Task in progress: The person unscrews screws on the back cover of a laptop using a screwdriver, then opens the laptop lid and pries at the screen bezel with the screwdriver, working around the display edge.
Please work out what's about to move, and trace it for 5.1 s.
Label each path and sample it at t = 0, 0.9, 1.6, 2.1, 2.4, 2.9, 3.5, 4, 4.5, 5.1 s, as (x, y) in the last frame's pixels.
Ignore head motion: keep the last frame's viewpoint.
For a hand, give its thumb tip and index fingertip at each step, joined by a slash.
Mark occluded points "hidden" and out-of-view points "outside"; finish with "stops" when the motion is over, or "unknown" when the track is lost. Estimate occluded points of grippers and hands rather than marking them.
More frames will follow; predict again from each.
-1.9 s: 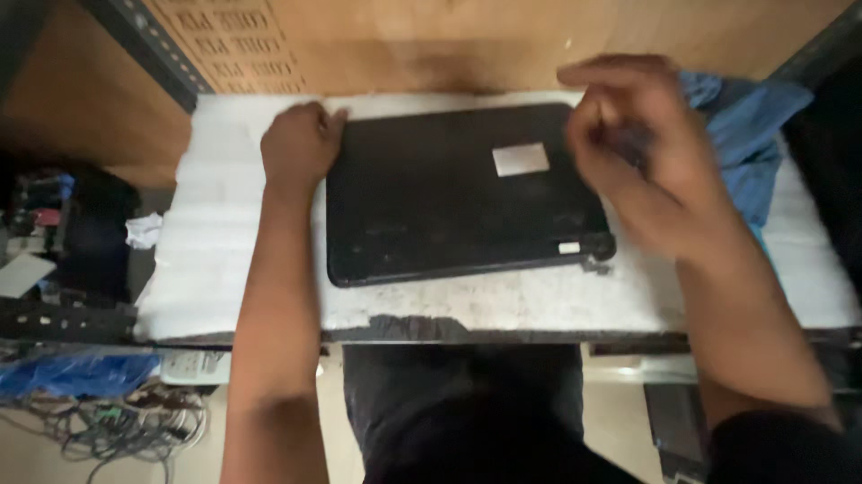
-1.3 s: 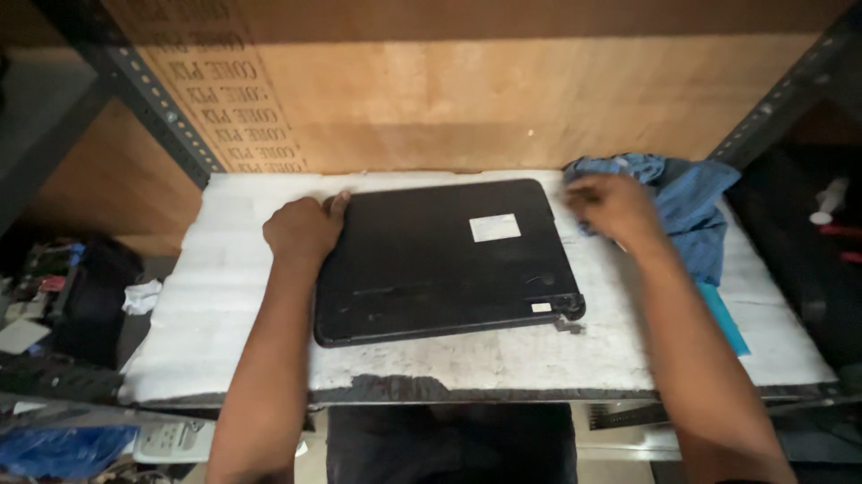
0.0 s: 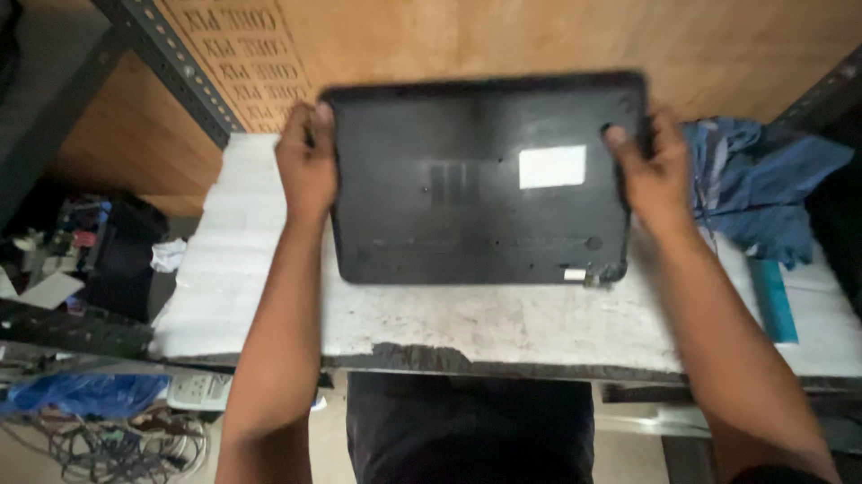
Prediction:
black laptop: (480, 181) (479, 156) (481, 202) (469, 240) (464, 243) (464, 243) (468, 234) (472, 237) (475, 234) (462, 180)
left hand: (324, 107)/(322, 130) (272, 141)/(301, 137) (342, 151)/(329, 161) (353, 159)/(338, 165) (349, 154)/(344, 166) (358, 155)/(340, 188) (345, 154)/(354, 169) (350, 223)/(356, 168) (343, 213)/(356, 171) (355, 218)/(355, 170)
right hand: (608, 131)/(623, 119) (597, 178)/(675, 124) (586, 227)/(600, 190) (605, 364)/(565, 271) (500, 338)/(459, 274) (487, 331)/(479, 325) (468, 313)/(458, 302) (474, 319)/(458, 308) (460, 261)/(446, 250) (453, 16)/(415, 9)

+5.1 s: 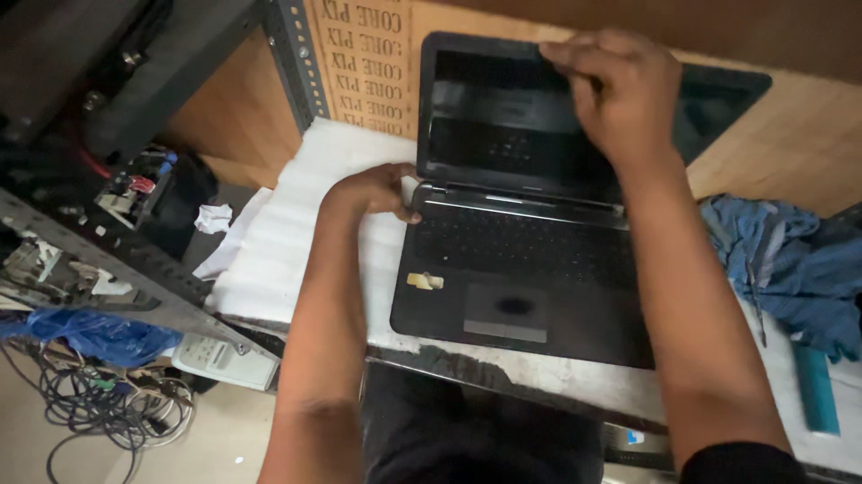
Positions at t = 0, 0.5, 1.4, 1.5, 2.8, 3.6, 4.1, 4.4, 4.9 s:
black screen bezel frame: (566, 121) (558, 114) (554, 118) (554, 118) (562, 111) (562, 117) (562, 138) (556, 124) (552, 135)
left hand: (413, 224)/(421, 180) (420, 208)/(418, 173) (486, 197)/(484, 181) (485, 200)/(482, 183) (420, 141)/(425, 110) (429, 141)/(421, 119) (414, 140)/(414, 132) (433, 136)/(420, 128) (432, 140)/(411, 142)
right hand: (581, 65)/(552, 52) (571, 117)/(589, 44) (571, 195)/(571, 190) (569, 196)/(573, 191) (429, 152)/(447, 99) (431, 123)/(436, 90) (411, 122)/(420, 94) (481, 204)/(476, 175) (680, 172)/(719, 146)

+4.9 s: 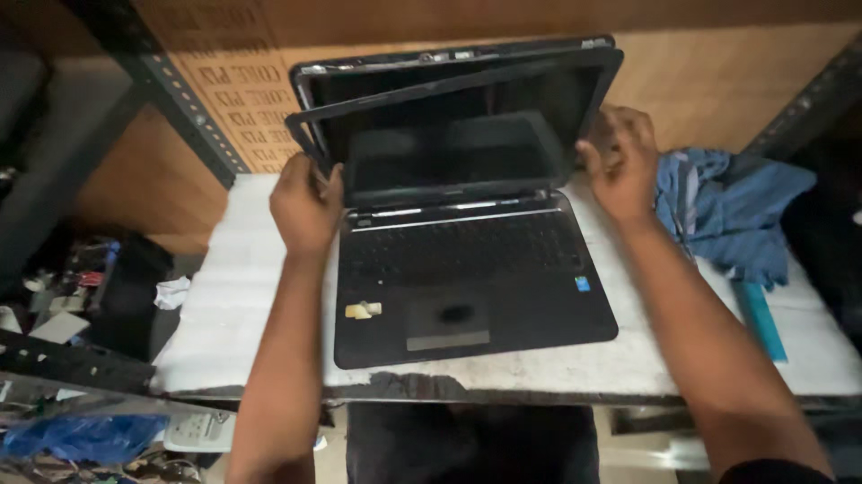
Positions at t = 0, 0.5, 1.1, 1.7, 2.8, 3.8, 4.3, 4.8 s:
black screen bezel frame: (455, 134) (460, 141) (458, 136) (460, 142) (455, 170) (462, 164) (463, 146) (461, 131)
left hand: (338, 169)/(316, 175) (344, 178)/(317, 178) (350, 189)/(323, 159) (340, 192)/(322, 150) (430, 227)/(428, 190) (445, 227)/(444, 185) (555, 219)/(550, 182) (531, 203)/(524, 181)
right hand: (580, 141)/(606, 108) (564, 154)/(593, 143) (560, 157)/(583, 152) (563, 166)/(580, 135) (568, 204)/(581, 194) (567, 199)/(569, 179) (577, 188)/(587, 183) (568, 179)/(569, 151)

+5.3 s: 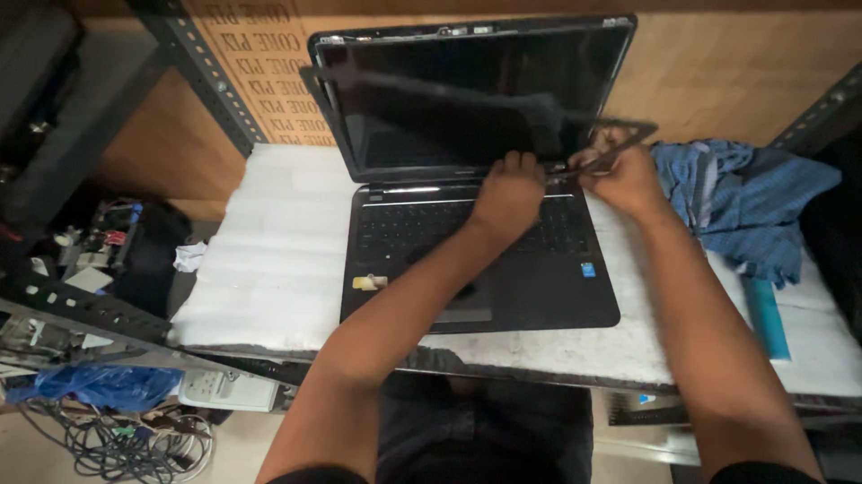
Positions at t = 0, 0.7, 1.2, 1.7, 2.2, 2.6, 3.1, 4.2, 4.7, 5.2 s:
black screen bezel frame: (474, 134) (470, 103) (470, 101) (463, 103) (462, 104) (463, 103) (463, 106) (473, 125) (472, 119) (476, 112)
left hand: (530, 191)/(530, 181) (510, 179)/(505, 171) (498, 168)/(493, 169) (475, 172)/(470, 168) (455, 190)/(464, 166) (455, 192)/(470, 161) (427, 188)/(442, 169) (424, 185)/(440, 167) (417, 179)/(436, 144) (428, 183)/(447, 155)
right hand: (580, 172)/(593, 156) (573, 167)/(580, 155) (574, 159)/(582, 150) (569, 157)/(580, 147) (567, 157)/(578, 145) (570, 159)/(577, 143) (571, 164)/(579, 152) (472, 190)/(478, 174) (461, 184)/(468, 170) (461, 192)/(458, 165)

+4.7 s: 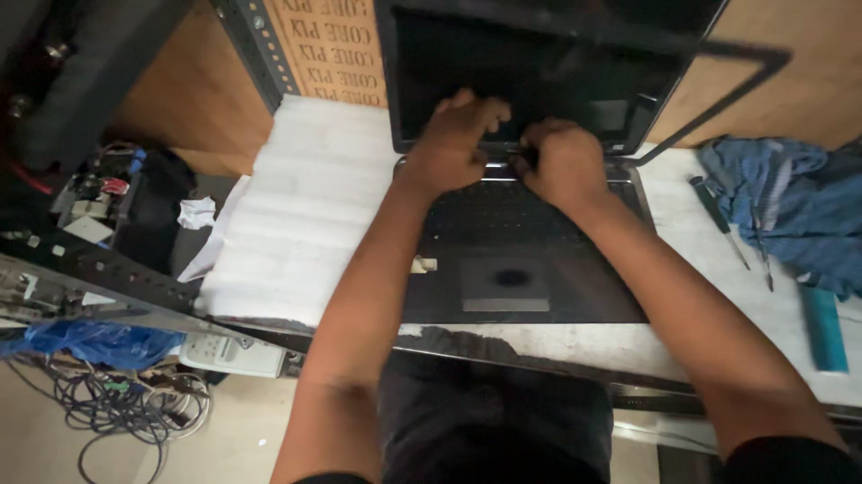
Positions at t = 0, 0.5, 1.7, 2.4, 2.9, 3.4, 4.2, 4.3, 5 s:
left hand: (474, 153)/(504, 117) (483, 158)/(512, 129) (470, 156)/(505, 116) (474, 169)/(505, 126) (467, 157)/(499, 119) (474, 159)/(494, 126) (447, 142)/(479, 102) (448, 140)/(474, 100) (438, 131)/(468, 104)
right hand: (518, 162)/(529, 148) (517, 171)/(518, 142) (512, 174)/(503, 143) (514, 177)/(504, 149) (503, 175)/(500, 142) (494, 176)/(498, 146) (487, 180)/(486, 151) (481, 176)/(484, 148) (474, 184)/(474, 148)

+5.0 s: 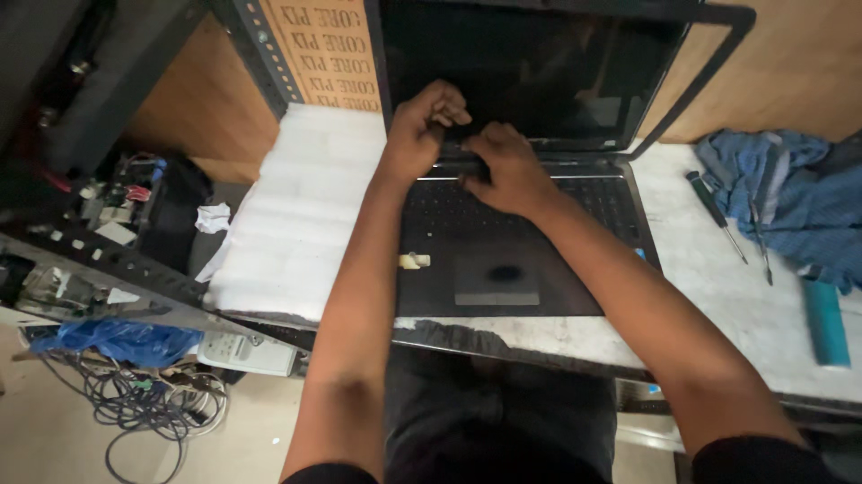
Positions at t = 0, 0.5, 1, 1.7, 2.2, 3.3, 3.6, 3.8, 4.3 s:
black screen bezel frame: (536, 81) (537, 82) (538, 106) (531, 71) (532, 79) (540, 113) (531, 90) (537, 98) (538, 89)
left hand: (432, 132)/(459, 105) (439, 132)/(462, 108) (436, 130)/(461, 105) (344, 98)/(349, 93) (400, 122)/(382, 135) (378, 139)/(384, 141) (384, 164)/(384, 160) (416, 172)/(418, 157) (420, 167)/(419, 147)
right hand: (469, 183)/(468, 148) (458, 187)/(463, 151) (453, 188)/(455, 151) (433, 189)/(441, 148) (431, 185)/(441, 146) (424, 180)/(430, 147) (436, 180)/(433, 147) stops

